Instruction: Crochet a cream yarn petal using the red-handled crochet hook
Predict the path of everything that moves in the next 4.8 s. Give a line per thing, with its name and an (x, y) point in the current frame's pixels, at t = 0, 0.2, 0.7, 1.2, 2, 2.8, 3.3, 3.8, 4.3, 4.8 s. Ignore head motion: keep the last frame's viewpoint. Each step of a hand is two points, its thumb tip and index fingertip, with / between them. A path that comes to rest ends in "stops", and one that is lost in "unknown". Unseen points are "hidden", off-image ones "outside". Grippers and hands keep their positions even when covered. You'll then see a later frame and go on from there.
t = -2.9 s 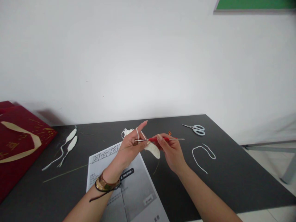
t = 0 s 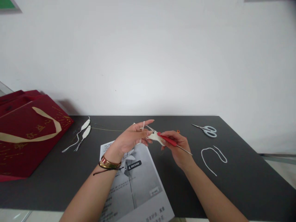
cream crocheted petal with wire: (156, 138) (156, 138) (156, 138) (159, 138) (160, 143) (160, 141) (161, 139) (157, 142) (158, 141) (156, 142)
left hand: (151, 132)/(154, 121) (153, 133)/(154, 120) (146, 132)/(151, 119) (139, 135)/(149, 127) (134, 139)/(127, 150) (156, 141)/(159, 119) (157, 139)/(160, 118) (153, 142)/(160, 120) stops
right hand: (161, 140)/(163, 135) (161, 140)/(162, 136) (161, 140)/(163, 136) (167, 138)/(168, 134) (169, 140)/(168, 136) (166, 139)/(167, 135) (167, 138)/(168, 135) (164, 141)/(165, 138) (164, 139)/(165, 136) (162, 141)/(163, 138)

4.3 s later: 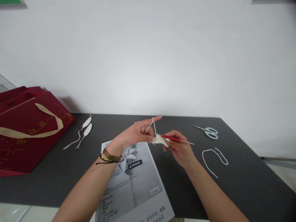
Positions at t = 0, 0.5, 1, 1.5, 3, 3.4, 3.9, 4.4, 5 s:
red-handled crochet hook: (171, 138) (169, 140) (169, 139) (169, 139) (171, 142) (169, 143) (165, 135) (164, 134) (166, 136)
cream crocheted petal with wire: (160, 141) (158, 142) (158, 142) (158, 142) (160, 151) (163, 154) (159, 145) stops
left hand: (155, 141)/(160, 117) (154, 140)/(161, 118) (157, 140)/(160, 118) (156, 140)/(159, 116) (157, 146)/(162, 124) (158, 147)/(165, 128) (154, 140)/(156, 116) stops
right hand: (166, 139)/(167, 136) (164, 141)/(165, 138) (164, 141)/(165, 138) (163, 141)/(164, 138) (167, 141)/(163, 141) (167, 141)/(163, 140) (163, 146)/(164, 154) (174, 148)/(162, 148) (170, 148)/(162, 149)

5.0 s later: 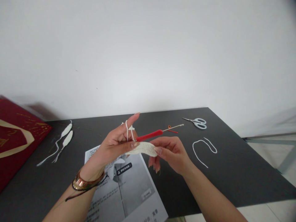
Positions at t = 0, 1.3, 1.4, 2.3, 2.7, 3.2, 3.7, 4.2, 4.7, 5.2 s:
red-handled crochet hook: (150, 136) (151, 137) (152, 137) (153, 138) (153, 138) (153, 139) (153, 139) (154, 140) stops
left hand: (136, 144)/(135, 114) (136, 145)/(136, 115) (137, 145)/(137, 116) (138, 144)/(140, 116) stops
right hand: (155, 148)/(147, 150) (154, 150)/(148, 156) (153, 149)/(146, 155) (152, 151)/(148, 157) (153, 151)/(149, 160) (152, 151)/(149, 159) (152, 151)/(148, 159) (152, 151)/(148, 159) (151, 152)/(145, 157) (150, 152)/(140, 149)

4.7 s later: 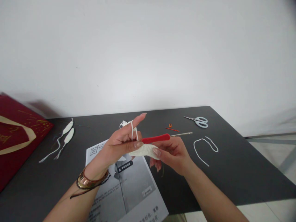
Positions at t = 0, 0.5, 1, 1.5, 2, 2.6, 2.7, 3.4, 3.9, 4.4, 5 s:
left hand: (140, 143)/(140, 115) (141, 145)/(142, 116) (142, 145)/(144, 116) (141, 143)/(144, 116) (142, 144)/(145, 117) stops
right hand: (153, 151)/(147, 156) (152, 150)/(141, 148) (152, 150)/(143, 151) (151, 150)/(143, 151) (151, 149)/(143, 151) (149, 148)/(145, 151) (149, 149)/(145, 151) (151, 150)/(146, 152) (150, 151)/(144, 151) (149, 150)/(146, 152) (147, 150)/(147, 153)

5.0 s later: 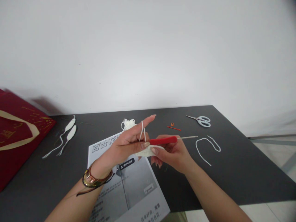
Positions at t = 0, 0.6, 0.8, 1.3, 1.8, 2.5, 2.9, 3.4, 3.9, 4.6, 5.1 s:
red-handled crochet hook: (163, 141) (163, 141) (163, 141) (162, 140) (163, 140) (156, 145) (148, 136) (150, 137) (152, 135) stops
cream crocheted petal with wire: (149, 151) (149, 152) (148, 151) (148, 151) (149, 148) (142, 151) (138, 146) (143, 148) (141, 140) (142, 146) (142, 140)
left hand: (147, 143)/(151, 116) (148, 144)/(151, 117) (148, 144)/(152, 117) (149, 143)/(153, 117) (150, 150)/(152, 116) (145, 152)/(153, 120) (136, 144)/(143, 114) (130, 136)/(140, 115) (143, 136)/(133, 105) (140, 139)/(138, 106) (138, 136)/(137, 107)
right hand: (150, 149)/(150, 151) (150, 149)/(151, 150) (148, 150)/(151, 150) (148, 148)/(150, 149) (147, 146)/(151, 148) (144, 148)/(145, 142) (138, 141)/(139, 134) (144, 142)/(145, 136) (141, 137)/(143, 131) (142, 138)/(145, 133) (143, 136)/(145, 131)

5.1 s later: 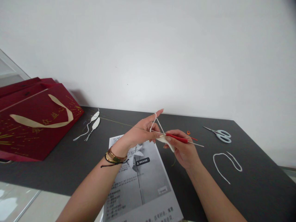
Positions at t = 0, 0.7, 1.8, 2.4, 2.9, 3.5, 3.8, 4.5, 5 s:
red-handled crochet hook: (177, 138) (181, 137) (184, 140) (184, 140) (184, 141) stops
left hand: (165, 136)/(163, 110) (162, 140)/(162, 111) (160, 138)/(165, 115) (160, 138)/(166, 116) (159, 141)/(166, 116) (159, 141)/(167, 116) stops
right hand: (167, 137)/(169, 133) (171, 136)/(172, 133) (174, 140)/(176, 136) (173, 141)/(175, 137) (172, 141)/(173, 137) stops

